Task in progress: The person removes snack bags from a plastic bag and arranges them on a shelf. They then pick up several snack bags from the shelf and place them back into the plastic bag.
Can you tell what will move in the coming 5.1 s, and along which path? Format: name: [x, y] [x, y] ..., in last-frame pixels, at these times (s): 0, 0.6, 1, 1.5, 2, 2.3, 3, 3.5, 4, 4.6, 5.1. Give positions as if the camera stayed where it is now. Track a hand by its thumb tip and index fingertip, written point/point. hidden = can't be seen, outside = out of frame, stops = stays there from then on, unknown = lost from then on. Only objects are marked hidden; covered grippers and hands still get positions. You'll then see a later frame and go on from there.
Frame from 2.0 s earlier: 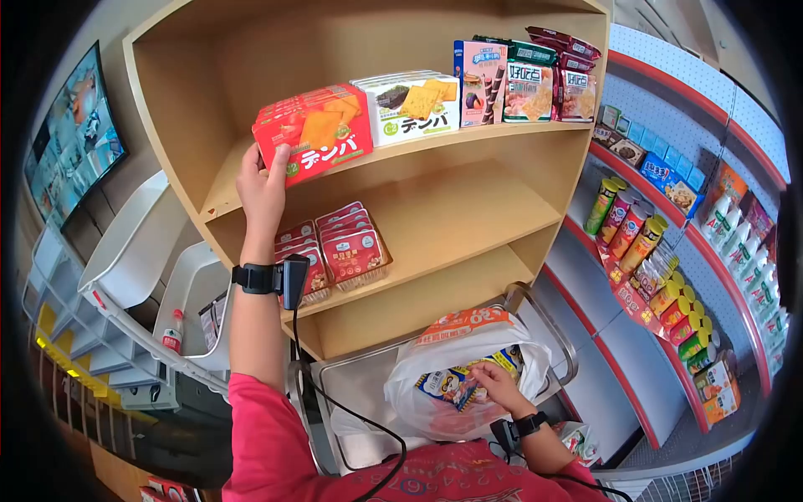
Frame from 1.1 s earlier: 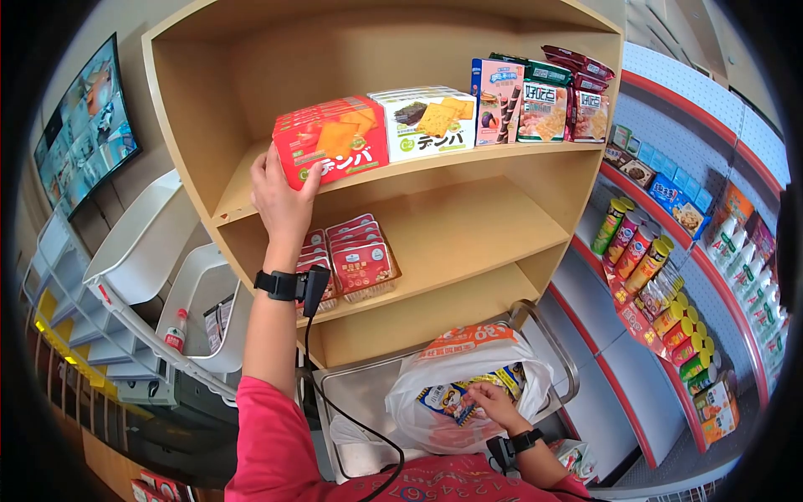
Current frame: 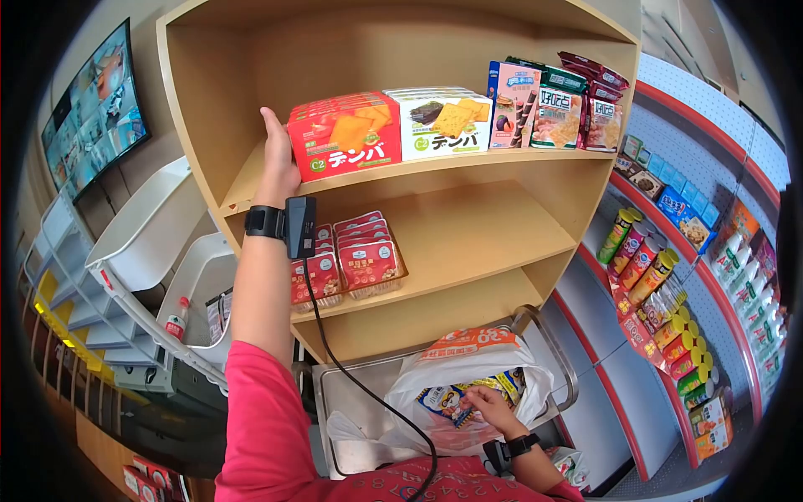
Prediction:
left hand: [263, 107]/[306, 114] [268, 109]/[313, 115] [314, 113]/[280, 105] [337, 133]/[301, 104] [360, 152]/[313, 105] [363, 158]/[328, 109] [356, 240]/[334, 209] [359, 408]/[358, 404] [357, 425]/[356, 422] [374, 422]/[374, 418] [438, 415]/[442, 404]
right hand: [469, 396]/[464, 394] [468, 396]/[463, 396] [468, 396]/[461, 396] [468, 399]/[463, 399] [471, 401]/[467, 399] [471, 403]/[466, 401] [476, 413]/[471, 411] [468, 423]/[466, 423] [447, 435]/[446, 435] [464, 443]/[465, 444] [484, 425]/[485, 424]

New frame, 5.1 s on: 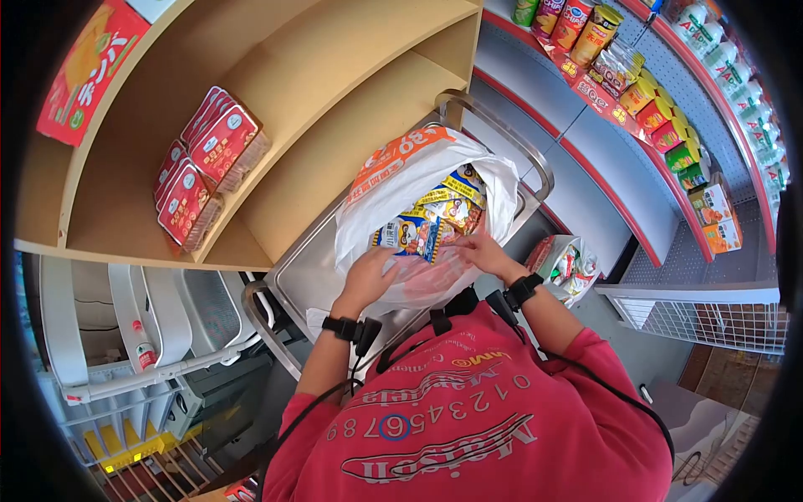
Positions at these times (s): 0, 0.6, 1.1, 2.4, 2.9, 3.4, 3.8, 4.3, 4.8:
white plastic bag with orange print: [427, 216] [427, 185] [425, 191] [424, 207] stops
left hand: [396, 266]/[394, 250] [396, 119]/[375, 91] [401, 142]/[375, 109] [328, 308]/[325, 297] [309, 326]/[306, 314] [310, 326]/[308, 312] [306, 328]/[303, 315] [324, 326]/[321, 315] [358, 309]/[357, 298]
right hand: [457, 251]/[459, 248] [468, 173]/[473, 153] [460, 212]/[454, 209] [433, 257]/[450, 213] [451, 270]/[461, 246] [438, 266]/[448, 249] [437, 243]/[440, 228] [439, 268]/[441, 267] [451, 281]/[464, 269]

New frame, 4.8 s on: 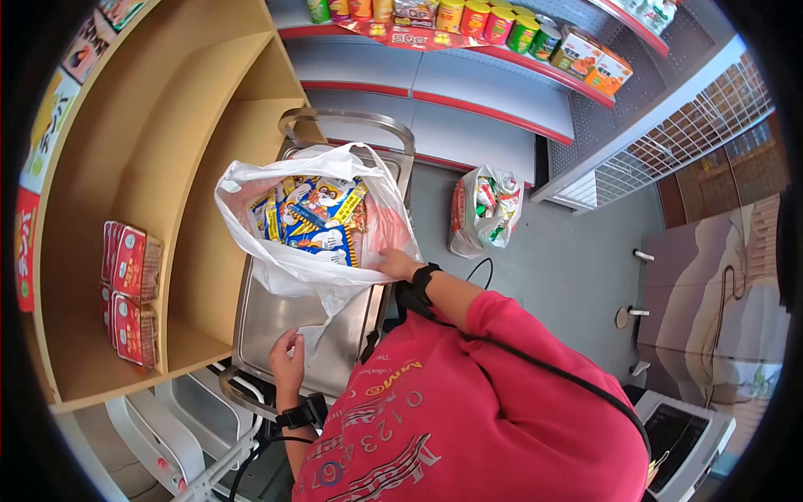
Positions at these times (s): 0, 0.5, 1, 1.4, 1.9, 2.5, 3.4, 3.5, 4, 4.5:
left hand: [299, 338]/[295, 330] [320, 315]/[317, 306] [316, 318]/[313, 308] [312, 328]/[308, 317] [288, 369]/[281, 361] [292, 347]/[285, 338] [305, 350]/[298, 342] [304, 353]/[297, 344] [311, 340]/[304, 329] [336, 305]/[328, 297]
right hand: [372, 269]/[379, 252] [394, 274]/[393, 268] [397, 274]/[398, 270] [399, 263]/[396, 262] [365, 259]/[357, 243] [352, 261]/[358, 258] [388, 243]/[384, 243] [390, 238]/[388, 240] [421, 233]/[420, 236] [457, 202]/[456, 203]

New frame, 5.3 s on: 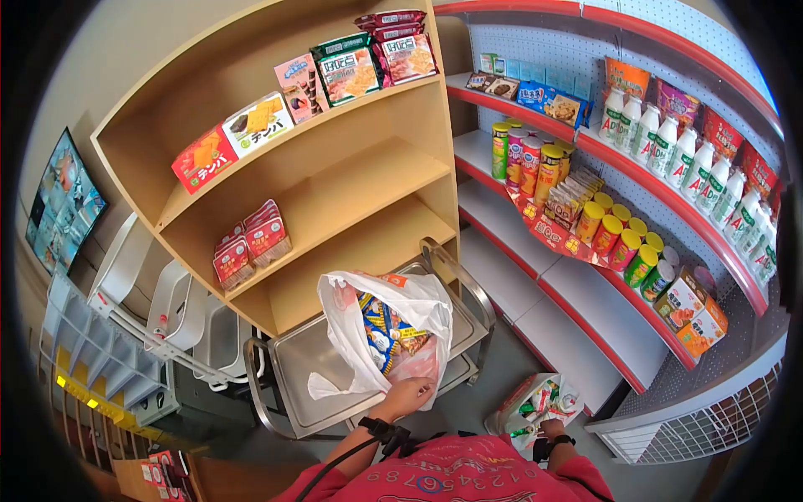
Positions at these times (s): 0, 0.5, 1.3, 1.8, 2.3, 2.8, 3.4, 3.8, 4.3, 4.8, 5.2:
white plastic bag with orange print: [386, 336] [402, 330] [386, 328] [384, 328] [368, 335] [326, 367] [338, 365] [336, 364] [334, 367] [339, 365] [347, 362]
blue and yellow snack bag: hidden hidden hidden hidden [398, 330] [398, 330] [398, 330] [349, 359] [354, 378] [349, 374] [349, 361]
left hand: [432, 392]/[432, 384] [436, 408]/[437, 400] [402, 385]/[397, 367] [359, 361]/[350, 357] [312, 364]/[305, 347] [259, 377]/[252, 360] [317, 384]/[316, 374] [344, 387]/[348, 369] [348, 414]/[358, 403] [338, 381]/[334, 363] [342, 365]/[341, 359]
right hand: [537, 432]/[539, 430] [524, 450]/[526, 452] [526, 444]/[524, 447] [521, 446]/[521, 448] [493, 434]/[492, 437] [466, 396]/[467, 397] [367, 376]/[381, 345] [386, 386]/[395, 362] [369, 399]/[373, 394] [355, 398]/[358, 374] [381, 356]/[385, 332]

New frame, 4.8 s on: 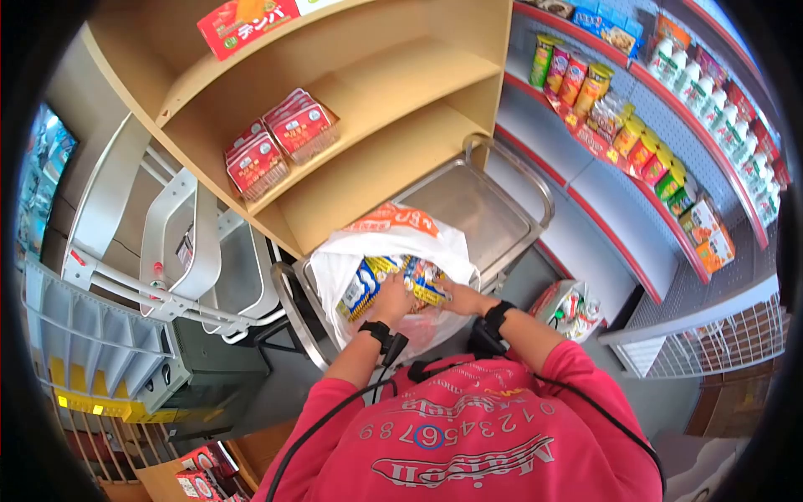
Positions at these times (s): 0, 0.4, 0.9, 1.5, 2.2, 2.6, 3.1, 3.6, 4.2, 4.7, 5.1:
blue and yellow snack bag: [424, 281] [426, 265] [411, 255] [424, 245] [436, 254] [466, 226] [407, 256] [415, 255] [415, 240] [428, 219] [427, 182]
bunch of blue and yellow snack bags: [361, 286] [361, 286] [361, 286] [371, 278] [358, 264] [368, 258] [363, 273] [379, 263] [393, 203] [403, 153] [409, 121]
left hand: [410, 293]/[401, 272] [415, 272]/[410, 266] [400, 251]/[399, 246] [376, 301]/[360, 277] [331, 276]/[328, 270] [330, 253]/[346, 246] [359, 246]/[357, 247] [364, 237]/[366, 223] [408, 270]/[382, 236] [379, 221]/[403, 219] [395, 202]/[396, 196]
right hand: [440, 308]/[435, 279] [451, 258]/[449, 230] [426, 261]/[413, 245] [430, 248]/[432, 234] [447, 267]/[454, 252] [478, 229]/[477, 221] [422, 238]/[405, 228] [427, 242]/[417, 234] [420, 252]/[420, 228] [434, 212]/[429, 199] [432, 171]/[430, 160]

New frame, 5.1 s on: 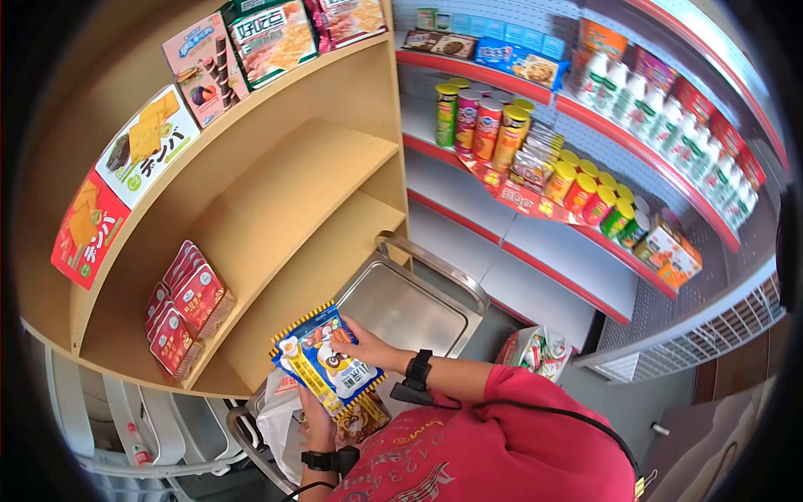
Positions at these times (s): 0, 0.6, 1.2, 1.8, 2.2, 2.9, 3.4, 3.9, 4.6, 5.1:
blue and yellow snack bag: [329, 360] [316, 313] [296, 263] [238, 238] [233, 249] [246, 256] [317, 340] [273, 297] [231, 245] [232, 251]
bunch of blue and yellow snack bags: [259, 355] [266, 263] [217, 220] [173, 200] [175, 209] [181, 225] stops
left hand: [306, 379]/[308, 363] [333, 336]/[299, 322] [300, 309]/[262, 305] [306, 364]/[292, 358] [313, 368]/[302, 360] [316, 385]/[305, 376] [321, 354]/[305, 344] [280, 323]/[270, 318] [315, 351]/[307, 344] [316, 360]/[309, 352]
right hand: [331, 345]/[329, 319] [323, 312]/[316, 286] [301, 273]/[291, 255] [239, 243]/[234, 225] [236, 255]/[228, 222] [245, 240]/[245, 217] [317, 340]/[307, 332] [295, 289]/[286, 277] [233, 238]/[233, 228] [237, 246]/[243, 214]

